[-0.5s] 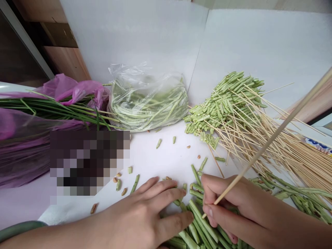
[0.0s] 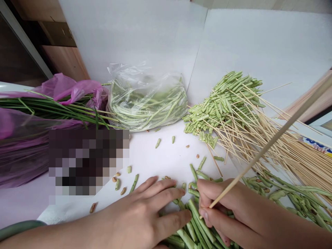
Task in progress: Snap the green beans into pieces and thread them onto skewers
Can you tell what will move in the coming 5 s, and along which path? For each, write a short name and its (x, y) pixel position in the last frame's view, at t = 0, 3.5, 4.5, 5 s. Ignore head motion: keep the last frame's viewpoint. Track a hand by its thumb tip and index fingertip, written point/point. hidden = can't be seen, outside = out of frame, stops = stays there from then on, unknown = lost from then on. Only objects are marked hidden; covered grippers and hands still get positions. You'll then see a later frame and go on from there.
bamboo skewer with green bean pieces: (254, 161) hidden (266, 187) (261, 195)
left hand: outside/(193, 216) (176, 217)/(177, 219) outside/(204, 242) outside/(202, 240)

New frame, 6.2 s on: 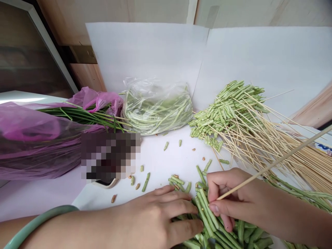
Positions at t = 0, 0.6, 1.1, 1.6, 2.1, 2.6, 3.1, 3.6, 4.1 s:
bamboo skewer with green bean pieces: (258, 174) (258, 191) (262, 201) (259, 195) (254, 185) (250, 192) (252, 191) stops
left hand: outside/(208, 229) outside/(208, 231) outside/(206, 229) outside/(206, 226) (97, 172)/(84, 192) (93, 180)/(70, 177) (120, 127)/(116, 138) (113, 135)/(126, 138) (115, 139)/(129, 142)
right hand: (209, 205)/(221, 211) (215, 211)/(223, 221) (219, 210)/(230, 224) (216, 211)/(222, 222) (215, 207)/(221, 219) (214, 208)/(225, 222) unknown

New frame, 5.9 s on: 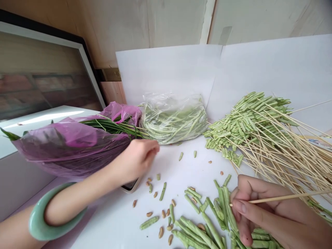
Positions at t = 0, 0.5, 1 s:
left hand: (151, 155)/(157, 161) (137, 148)/(142, 153) (195, 213)/(198, 183)

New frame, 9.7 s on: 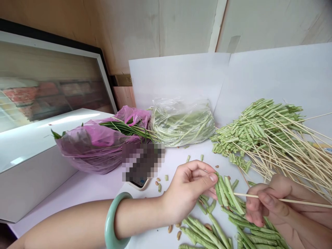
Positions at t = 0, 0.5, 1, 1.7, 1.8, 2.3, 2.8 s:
bamboo skewer with green bean pieces: (265, 198) (262, 198) (265, 198) (275, 190) (274, 190) (269, 193) (270, 194)
left hand: (226, 175)/(217, 175) (236, 186)/(215, 178) (231, 181)/(216, 178) (198, 158)/(195, 161) (181, 149)/(182, 152) (158, 144)/(167, 146) (160, 145)/(168, 148)
right hand: (261, 195)/(271, 213) (253, 192)/(262, 211) (254, 195)/(264, 213) (257, 182)/(264, 199) (259, 183)/(267, 202) (254, 185)/(260, 202) (254, 186)/(262, 204)

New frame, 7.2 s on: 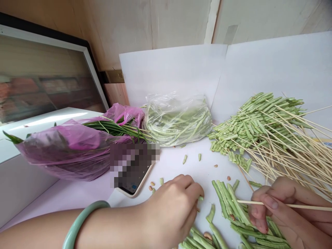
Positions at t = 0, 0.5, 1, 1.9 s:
short green bean pieces: (199, 199) (197, 192) (196, 190) (197, 194)
left hand: (195, 206)/(203, 205) (213, 196)/(199, 184) (216, 199)/(200, 184) (215, 203)/(202, 191)

